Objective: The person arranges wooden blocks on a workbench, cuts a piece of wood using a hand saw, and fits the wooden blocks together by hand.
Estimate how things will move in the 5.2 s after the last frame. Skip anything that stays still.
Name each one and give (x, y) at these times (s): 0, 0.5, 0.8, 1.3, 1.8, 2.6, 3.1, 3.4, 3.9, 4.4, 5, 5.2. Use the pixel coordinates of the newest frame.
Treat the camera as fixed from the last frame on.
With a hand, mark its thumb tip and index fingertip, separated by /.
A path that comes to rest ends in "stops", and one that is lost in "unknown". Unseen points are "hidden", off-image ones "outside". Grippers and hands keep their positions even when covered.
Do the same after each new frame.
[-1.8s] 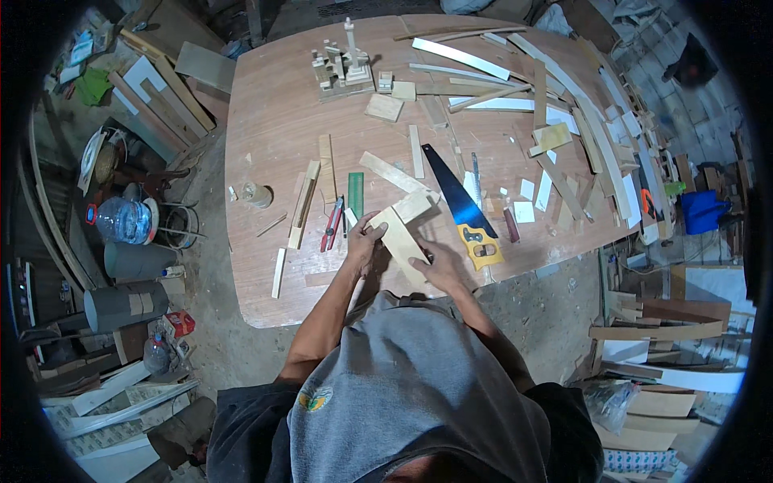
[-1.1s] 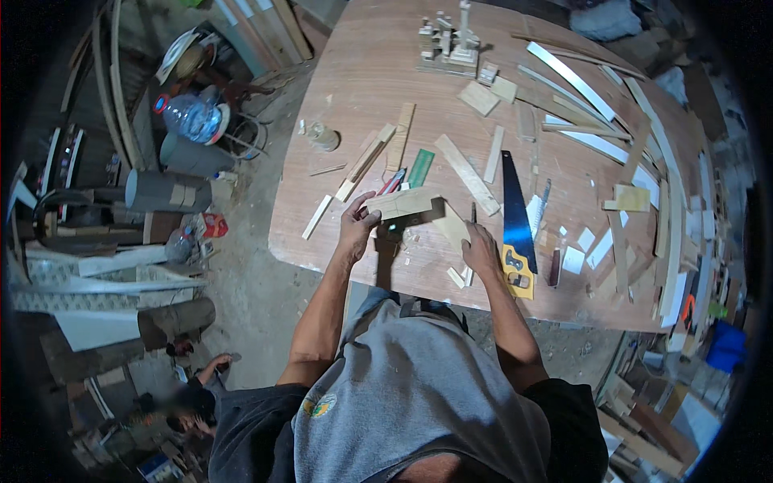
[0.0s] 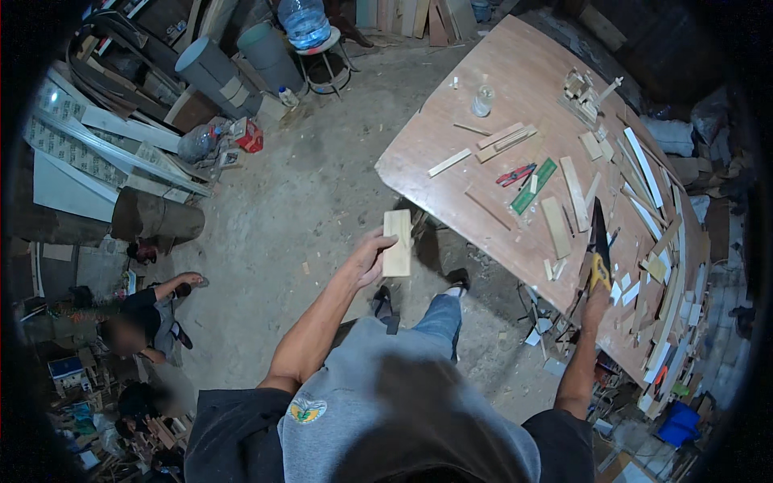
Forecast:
hand saw with yellow handle: (599, 248) (600, 266) (568, 308) (479, 369) (375, 323) (362, 206) (383, 171) (383, 166) (379, 167) (384, 172) (383, 170) (368, 157)
thick pale wooden block: (396, 243) (388, 266) (415, 227) (427, 221) (429, 198) (415, 223) stops
left hand: (397, 237)/(404, 227) (385, 273)/(382, 252) (403, 227)/(412, 214) (427, 214)/(440, 215) (411, 195)/(434, 188) (411, 215)/(429, 218) (414, 215)/(428, 220) (418, 223)/(427, 222) stops
right hand: (588, 293)/(597, 281) (595, 311)/(604, 306) (557, 362)/(563, 357) (431, 404)/(435, 407) (319, 341)/(327, 350) (318, 203)/(329, 220) (340, 160)/(348, 178) (340, 157)/(348, 175) (338, 152)/(346, 170) (342, 157)/(351, 175) (343, 155)/(351, 174) (335, 148)/(343, 167)

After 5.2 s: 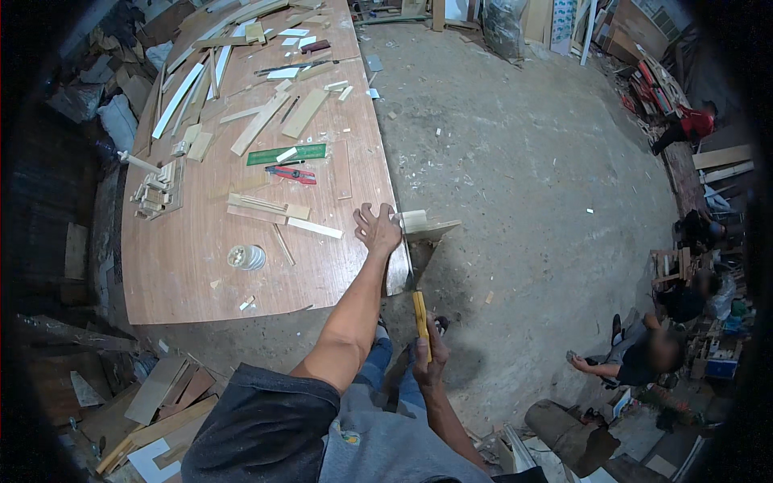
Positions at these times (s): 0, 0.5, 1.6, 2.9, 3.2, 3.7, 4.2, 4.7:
hand saw with yellow handle: (414, 280) (412, 247) (410, 248) (402, 242) (408, 241) (407, 224) (405, 238) (401, 228)
right hand: (422, 327)/(431, 303) (419, 306)/(427, 284) (413, 303)/(429, 278) (402, 288)/(412, 269) (407, 281)/(416, 262) (406, 260)/(413, 244) (401, 270)/(409, 251) (403, 251)/(410, 236)

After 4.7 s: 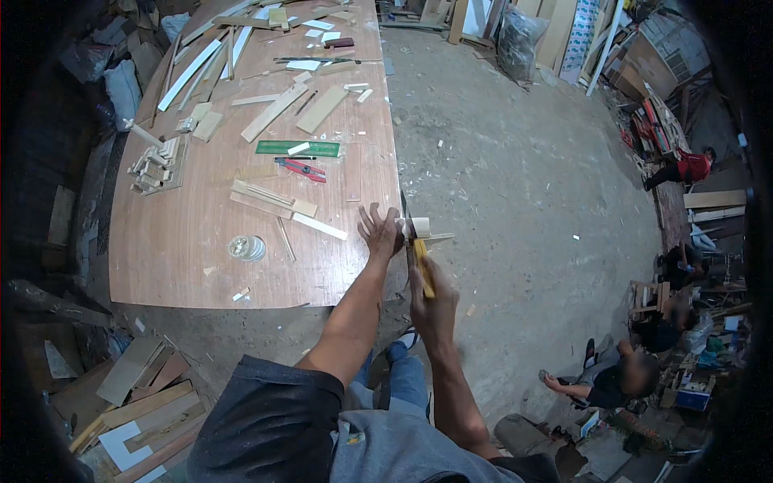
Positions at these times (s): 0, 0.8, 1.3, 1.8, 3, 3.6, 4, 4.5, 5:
hand saw with yellow handle: (415, 239) (419, 235) (416, 224) (416, 238) (414, 237) (423, 225) (417, 220) (419, 217) (418, 240)
right hand: (415, 262)/(423, 248) (414, 266)/(426, 248) (413, 258)/(427, 242) (408, 267)/(422, 249) (414, 263)/(423, 247) (411, 251)/(422, 237) (416, 238)/(423, 228) (419, 239)/(423, 232) (418, 263)/(424, 252)

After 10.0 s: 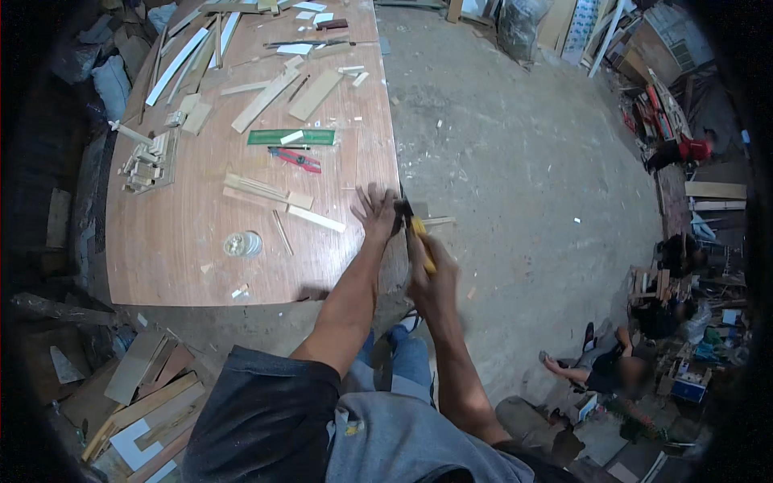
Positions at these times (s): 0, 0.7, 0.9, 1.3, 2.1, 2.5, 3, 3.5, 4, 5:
hand saw with yellow handle: (415, 225) (419, 216) (424, 205) (414, 216) (422, 209) (418, 231) (420, 232) (425, 206) (423, 207) (421, 247)
left hand: (396, 213)/(393, 198) (400, 205)/(398, 196) (404, 208)/(401, 193) (400, 211)/(394, 198) (405, 208)/(399, 195) (400, 204)/(395, 197) (398, 203)/(393, 195) (408, 205)/(403, 194) (409, 203)/(404, 195) (400, 201)/(395, 195)
right hand: (420, 243)/(420, 234) (421, 234)/(420, 227) (422, 223)/(420, 220) (418, 221)/(415, 221) (421, 224)/(422, 218) (424, 248)/(426, 236) (424, 235)/(420, 236) (420, 197)/(417, 204) (426, 217)/(424, 211) (423, 278)/(428, 263)

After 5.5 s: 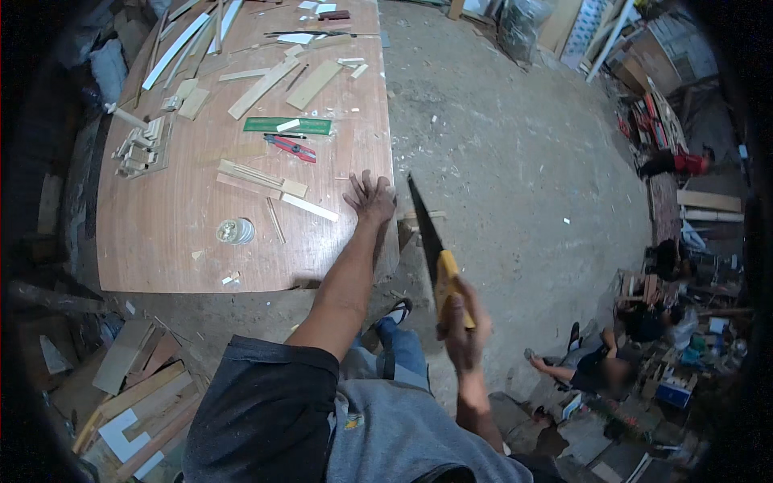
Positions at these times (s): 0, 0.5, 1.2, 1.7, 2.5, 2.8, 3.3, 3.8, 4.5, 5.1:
hand saw with yellow handle: (438, 251) (528, 316) (502, 220) (474, 221) (546, 187) (570, 135) (560, 48) outside outside outside
thick pale wooden block: (390, 191) (382, 194) hidden hidden (487, 193) (498, 150) (483, 91) (391, 67) (374, 104) (342, 54)
small wooden offcut block: hidden (428, 281) (428, 281) (425, 278) (485, 214) (506, 175) (500, 109) (407, 76) (401, 95) (330, 33)
left hand: (393, 193)/(386, 184) (391, 205)/(378, 180) (430, 300)/(427, 296) (424, 286)/(431, 280) (484, 192)/(479, 182) (501, 152)/(485, 139) (485, 90)/(466, 85) (388, 67)/(378, 69) (368, 108)/(359, 118) (335, 42)/(318, 46)
right hand: (452, 297)/(451, 281) (516, 341)/(513, 332) (481, 266)/(479, 259) (467, 260)/(465, 252) (514, 262)/(508, 253) (548, 202)/(544, 194) (560, 98)/(554, 92) (483, 51)/(471, 45) (355, 19)/(340, 23) (343, 39)/(325, 41)

